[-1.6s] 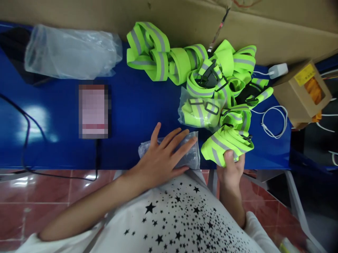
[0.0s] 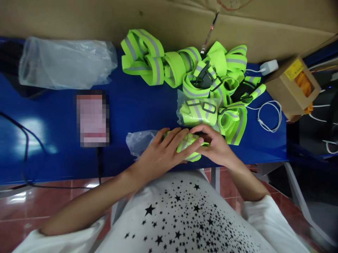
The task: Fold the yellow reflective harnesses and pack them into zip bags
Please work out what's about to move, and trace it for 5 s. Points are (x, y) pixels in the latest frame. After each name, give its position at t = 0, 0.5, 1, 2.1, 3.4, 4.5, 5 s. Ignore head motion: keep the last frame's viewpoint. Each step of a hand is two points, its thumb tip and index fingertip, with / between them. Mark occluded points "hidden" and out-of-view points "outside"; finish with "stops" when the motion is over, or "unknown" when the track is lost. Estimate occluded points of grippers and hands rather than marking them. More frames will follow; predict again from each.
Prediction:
folded yellow reflective harness: (190, 147) (187, 144) (153, 147) (164, 159) (175, 159) (172, 165) (169, 164)
clear zip bag: (151, 144) (152, 145) (155, 147) (166, 155) (176, 154) (173, 160) (169, 160)
left hand: (186, 154)/(200, 138) (189, 155)/(196, 131) (191, 151)/(203, 130) (153, 145)/(165, 145) (162, 141)/(176, 138) (174, 147)/(176, 147) (155, 141)/(170, 144)
right hand: (190, 147)/(192, 134) (193, 150)/(187, 138) (191, 160)/(178, 155) (196, 151)/(195, 139) (191, 147)/(190, 149) (182, 156)/(182, 152) (184, 155)/(183, 150)

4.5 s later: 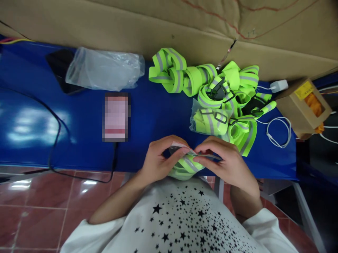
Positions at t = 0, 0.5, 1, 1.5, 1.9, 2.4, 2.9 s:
folded yellow reflective harness: (185, 166) (182, 164) (180, 161) (181, 163) (180, 166) (180, 167) (179, 169)
clear zip bag: (186, 162) (182, 161) (181, 157) (182, 159) (181, 162) (179, 165) (178, 166)
left hand: (189, 149)/(190, 150) (172, 142)/(185, 147) (171, 140)/(181, 143) (181, 145)/(181, 144) (182, 148)/(182, 146) (177, 150)/(187, 151) (172, 152)/(181, 145)
right hand: (195, 159)/(195, 154) (196, 158)/(195, 153) (206, 152)/(203, 149) (197, 150)/(196, 145) (190, 148)/(191, 150) (188, 153)/(187, 150) (196, 155)/(193, 152)

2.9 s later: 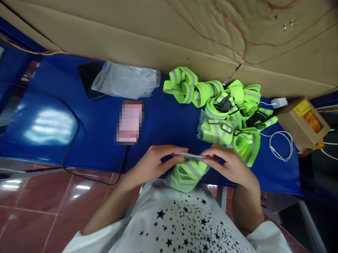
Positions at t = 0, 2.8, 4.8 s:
folded yellow reflective harness: (187, 174) (87, 68) (113, 71)
clear zip bag: (187, 171) (87, 58) (116, 66)
stack of clear zip bags: (127, 81) (162, 112) (276, 122)
left hand: (182, 157)/(190, 151) (86, 73)/(70, 58) (124, 90)/(126, 74)
right hand: (204, 161)/(201, 158) (192, 130)/(181, 122) (268, 140)/(290, 127)

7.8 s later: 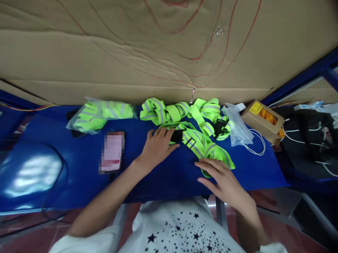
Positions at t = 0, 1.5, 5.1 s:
yellow reflective harness with black buckle: (201, 144) (190, 135) hidden
left hand: (176, 144)/(173, 131) (176, 115)/(176, 111) unknown
right hand: (202, 177)/(197, 164) (181, 112)/(180, 104) unknown

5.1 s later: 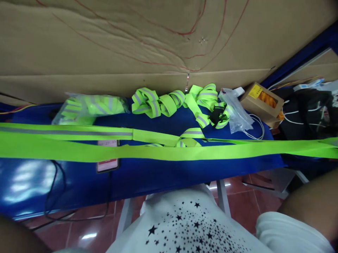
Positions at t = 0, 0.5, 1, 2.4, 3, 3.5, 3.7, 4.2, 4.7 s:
yellow reflective harness with black buckle: hidden hidden (183, 160) (177, 154) (175, 155) (178, 155) (179, 156) (178, 157) (174, 152)

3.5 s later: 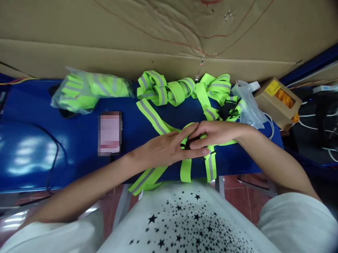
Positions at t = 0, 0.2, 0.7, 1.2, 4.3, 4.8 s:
yellow reflective harness with black buckle: (183, 148) (184, 148) (183, 149) (181, 144) (191, 99) (189, 99)
left hand: (183, 150)/(202, 148) (179, 146)/(203, 149) (187, 158)/(204, 137) (183, 159)/(185, 107) (203, 99)/(210, 27) (207, 110)/(213, 41)
right hand: (189, 149)/(195, 154) (188, 148)/(190, 153) (178, 145)/(176, 147) (177, 129)/(183, 133) (226, 56)/(199, 61) (221, 64)/(191, 71)

